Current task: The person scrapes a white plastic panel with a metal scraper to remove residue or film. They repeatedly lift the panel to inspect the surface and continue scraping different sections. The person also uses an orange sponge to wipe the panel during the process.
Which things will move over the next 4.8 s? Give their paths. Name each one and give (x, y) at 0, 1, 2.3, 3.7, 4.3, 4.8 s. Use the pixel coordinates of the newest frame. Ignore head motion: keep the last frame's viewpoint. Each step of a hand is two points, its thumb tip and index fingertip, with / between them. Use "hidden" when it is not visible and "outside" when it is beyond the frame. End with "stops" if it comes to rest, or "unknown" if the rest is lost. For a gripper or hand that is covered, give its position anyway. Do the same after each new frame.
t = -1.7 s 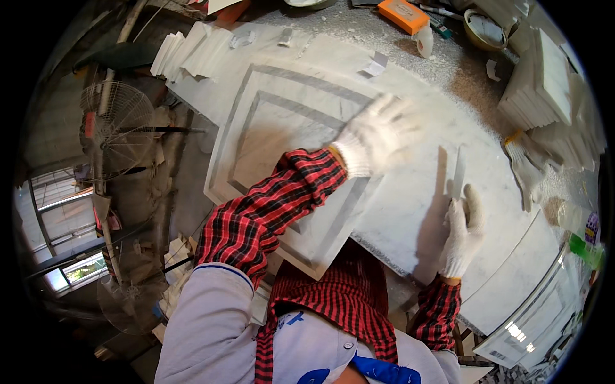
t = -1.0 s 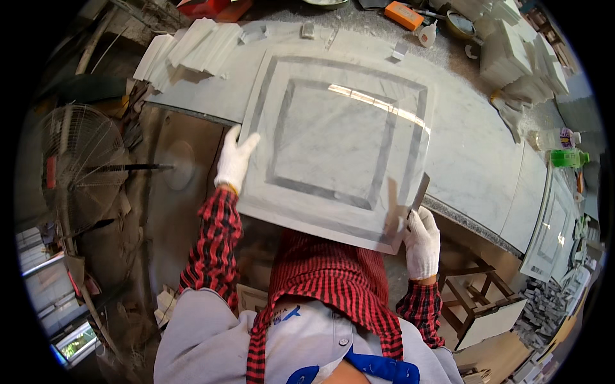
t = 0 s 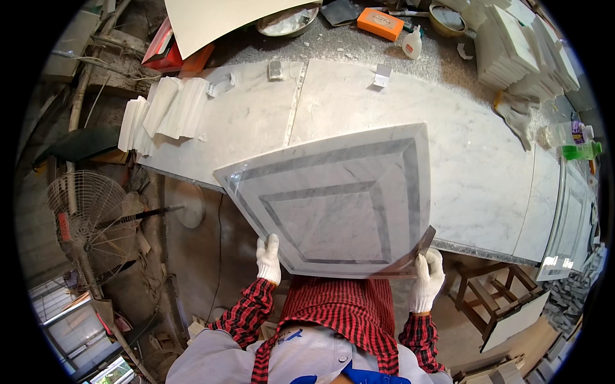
white marble panel with gray square borders: (332, 221) (362, 214) (365, 213) (325, 168) (322, 176) (322, 178)
flat metal scraper blade: (425, 243) (471, 177) (472, 155) (380, 70) (384, 12) (312, 27)
left hand: (273, 235)/(269, 231) (322, 258)/(331, 249) (302, 216)/(306, 198) (333, 85)/(331, 68) (328, 91)/(329, 84) (349, 106)/(334, 68)
right hand: (421, 257)/(420, 255) (467, 200)/(465, 196) (471, 177)/(469, 176) (398, 77)/(400, 85) (394, 30)/(398, 30) (322, 23)/(324, 25)

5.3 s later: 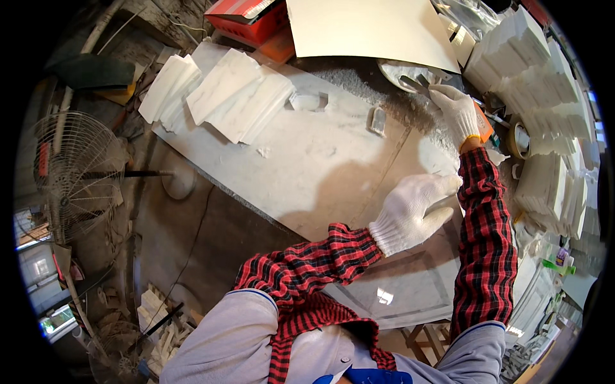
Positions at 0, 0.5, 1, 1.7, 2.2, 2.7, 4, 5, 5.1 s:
white marble panel with gray square borders: (408, 272) (410, 277) (407, 284) (403, 289) (402, 289) (401, 288) (404, 279) (401, 285) (401, 285)
flat metal scraper blade: (418, 87) (420, 86) (486, 178) (477, 210) (475, 210) (475, 211) (434, 86) (468, 201) (467, 199)
left hand: (446, 211)/(454, 182) (444, 210)/(453, 183) (446, 210)/(449, 164) (447, 206)/(448, 162) (448, 205)/(450, 166) (447, 206)/(448, 165) (443, 208)/(451, 176) (445, 202)/(449, 171) (445, 203)/(449, 170)
right hand: (434, 90)/(429, 89) (437, 93)/(431, 91) (505, 195)/(496, 186) (493, 230)/(489, 221) (492, 230)/(490, 221) (492, 231)/(490, 222) (452, 92)/(447, 87) (488, 220)/(482, 211) (487, 220)/(482, 211)

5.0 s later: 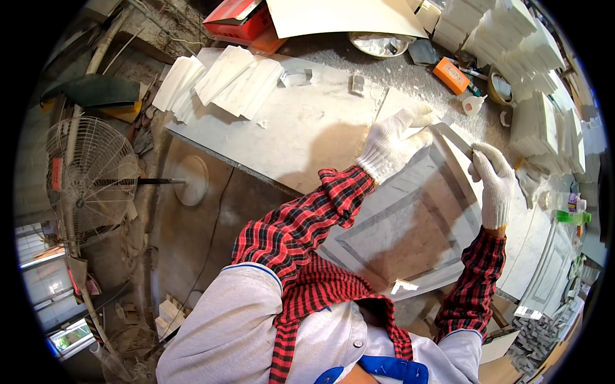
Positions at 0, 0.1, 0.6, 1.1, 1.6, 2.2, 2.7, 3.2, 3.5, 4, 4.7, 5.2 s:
flat metal scraper blade: (455, 139) (454, 138) (465, 141) (414, 60) hidden hidden hidden hidden hidden hidden hidden hidden
small white squeeze bottle: (473, 105) (473, 105) (473, 105) (473, 105) (475, 105) (477, 106) (467, 148) (460, 137) (459, 135) (454, 131) (451, 126) (450, 122)
left hand: (430, 138)/(426, 110) (431, 139)/(427, 110) (431, 138)/(428, 110) (423, 137)/(418, 110) (422, 139)/(418, 110) (422, 139)/(416, 109) (425, 138)/(419, 110) (426, 139)/(418, 113) (426, 140)/(418, 113) (426, 138)/(409, 102) stops
right hand: (479, 153)/(473, 148) (478, 152)/(473, 147) (487, 155)/(483, 149) (432, 63)/(428, 59) (457, 84)/(454, 79) (470, 110)/(471, 104) (470, 158)/(468, 147) (467, 145)/(463, 139) (466, 142)/(462, 138) stops

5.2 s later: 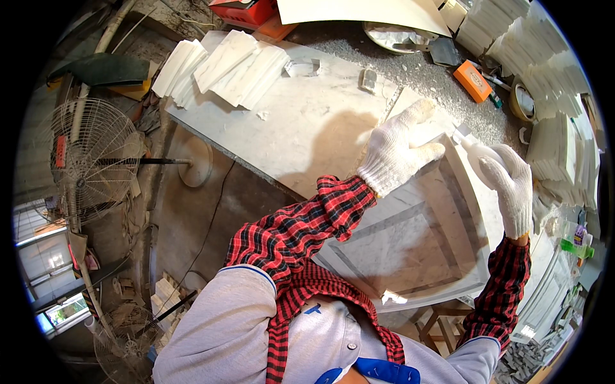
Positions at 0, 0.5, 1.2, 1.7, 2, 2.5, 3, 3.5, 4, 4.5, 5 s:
flat metal scraper blade: hidden hidden hidden (419, 45) (421, 52) (412, 48) (476, 97) (474, 135) (443, 72) (476, 84) (469, 192)
small white squeeze bottle: (480, 157) (510, 133) (512, 140) stops
left hand: (440, 151)/(425, 104) (441, 157)/(429, 106) (446, 161)/(433, 108) (445, 160)/(436, 107) (447, 160)/(438, 108) (445, 162)/(436, 107) (447, 160)/(437, 115) (446, 158)/(435, 117) (440, 155)/(430, 116) (450, 151)/(436, 114) (409, 127)/(408, 120)
right hand: (484, 160)/(483, 152) (511, 137)/(511, 132) (506, 151)/(513, 143) (425, 46)/(424, 42) (434, 48)/(429, 45) (430, 47)/(423, 44) (500, 107)/(492, 96) (501, 146)/(494, 134) (472, 79)/(464, 72) (498, 95)/(498, 87) (464, 223)/(472, 211)

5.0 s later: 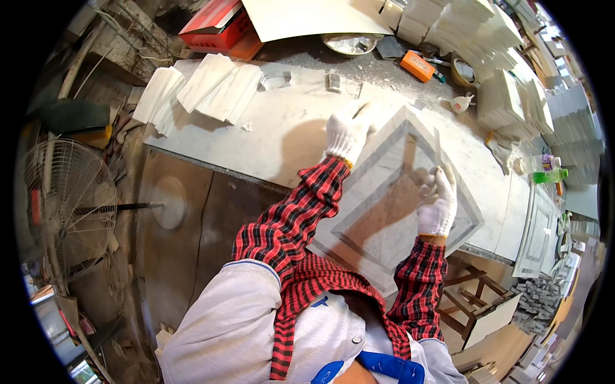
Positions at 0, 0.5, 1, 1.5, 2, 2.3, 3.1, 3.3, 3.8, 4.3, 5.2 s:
white marble panel with gray square borders: (399, 197) (393, 199) (394, 203) (391, 207) (386, 215) (391, 218) (419, 213) (418, 211) (439, 192) stops
flat metal scraper blade: (437, 149) (409, 145) (437, 140) (478, 170) (471, 173) (467, 253) (470, 241) (479, 260) (500, 237) (430, 212) (406, 178)
left hand: (376, 109)/(373, 105) (401, 137)/(398, 127) (376, 188)/(369, 191) (293, 230)/(303, 224) (295, 222)/(305, 219) (289, 222)/(303, 221) (330, 254)/(346, 247) (330, 258)/(347, 249) (361, 247)/(377, 240) (414, 231)/(404, 214) (334, 210)/(330, 208)
right hand: (441, 174)/(445, 164) (416, 166)/(422, 155) (445, 165)/(450, 160) (481, 187)/(485, 185) (475, 193)/(478, 190) (465, 268)/(467, 261) (473, 260)/(474, 251) (479, 274)/(481, 268) (498, 251)/(499, 249) (446, 231)/(445, 219) (402, 192)/(405, 189)

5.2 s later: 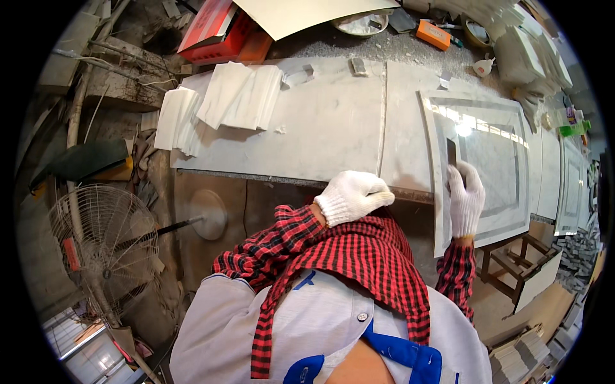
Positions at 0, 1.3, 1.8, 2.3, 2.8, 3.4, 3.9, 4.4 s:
flat metal scraper blade: (452, 155) (427, 101) (425, 102) (423, 103) (434, 106) (432, 101) (431, 102) (427, 100)
left hand: (390, 199)/(384, 197) (421, 159)/(427, 133) (420, 157)/(426, 135) (420, 157)/(427, 133) stops
right hand: (451, 170)/(452, 166) (426, 109)/(429, 97) (424, 112)/(428, 100) (425, 112)/(428, 101) (436, 117)/(439, 109) (439, 110)/(438, 99) (439, 111)/(436, 99) (436, 109)/(431, 95)

